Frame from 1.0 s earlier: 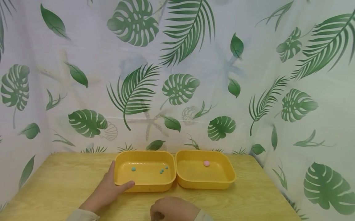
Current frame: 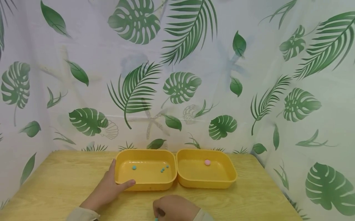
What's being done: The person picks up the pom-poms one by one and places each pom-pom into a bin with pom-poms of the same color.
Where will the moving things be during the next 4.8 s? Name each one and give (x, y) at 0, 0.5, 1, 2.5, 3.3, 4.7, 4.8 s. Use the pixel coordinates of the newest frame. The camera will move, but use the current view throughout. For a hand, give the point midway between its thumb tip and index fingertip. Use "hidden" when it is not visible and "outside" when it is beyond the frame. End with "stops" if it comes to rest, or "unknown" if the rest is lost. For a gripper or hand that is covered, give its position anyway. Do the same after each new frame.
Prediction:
small blue pom-pom: hidden hidden (176, 181) (170, 160) hidden (168, 169) (168, 169)
right hand: (165, 210) (169, 201) (180, 177) (176, 157) (174, 161) (187, 165) (187, 168)

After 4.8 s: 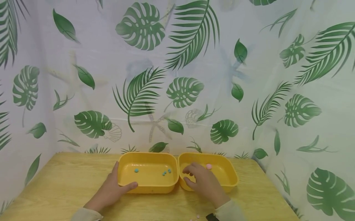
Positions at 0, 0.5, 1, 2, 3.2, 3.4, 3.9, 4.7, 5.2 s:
small blue pom-pom: hidden hidden hidden hidden hidden hidden (167, 204) (179, 180) (181, 176)
right hand: (189, 171) (188, 176) (184, 182) (177, 192) (164, 216) (165, 213) (171, 197) (184, 175) (187, 171)

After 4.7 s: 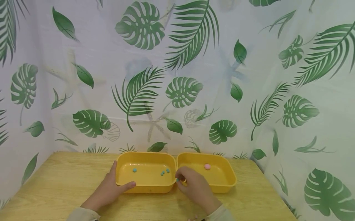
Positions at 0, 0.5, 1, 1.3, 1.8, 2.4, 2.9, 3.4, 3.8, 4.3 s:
small blue pom-pom: (177, 180) (179, 176) (179, 177) (178, 178) (173, 175) (170, 167) (169, 163) (167, 167) (167, 169) hidden
right hand: (183, 175) (186, 171) (187, 170) (186, 172) (181, 170) (177, 163) (177, 159) (175, 163) stops

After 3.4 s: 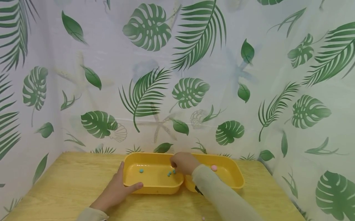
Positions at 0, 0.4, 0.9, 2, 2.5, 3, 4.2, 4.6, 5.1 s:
yellow plastic bin: (153, 173) (153, 173) (153, 173) (153, 173) (152, 173) (144, 170) (139, 169) stops
left hand: (141, 167) (141, 167) (141, 166) (142, 167) (141, 166) (134, 164) (145, 148) (185, 166) (197, 176)
right hand: (181, 164) (180, 165) (179, 165) (204, 174) (215, 178) (219, 180) (217, 187) (215, 193) (211, 207)

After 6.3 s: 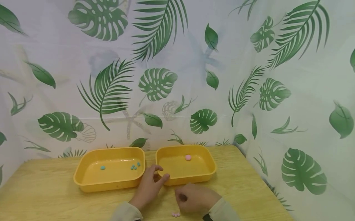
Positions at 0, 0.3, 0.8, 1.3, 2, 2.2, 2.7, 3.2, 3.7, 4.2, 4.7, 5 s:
small pink pom-pom: (180, 207) (180, 204) (181, 185) (188, 170) (192, 166) (192, 166) (190, 164) (191, 156) (179, 153) hidden hidden hidden
right hand: (185, 195) (187, 193) (186, 180) (192, 166) (196, 162) (196, 162) (196, 161) (194, 153) (185, 148) (181, 158) stops

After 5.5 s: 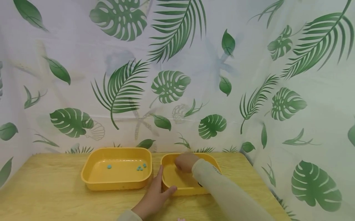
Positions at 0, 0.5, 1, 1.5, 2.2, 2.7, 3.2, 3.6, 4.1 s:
small pink pom-pom: (184, 220) (184, 220) (184, 220) (184, 220) (184, 220) (183, 219) (183, 217) (182, 213) (183, 210)
right hand: (187, 164) (187, 158) (194, 163) (197, 179) (191, 207) (188, 211) (188, 210) (190, 205) (191, 203)

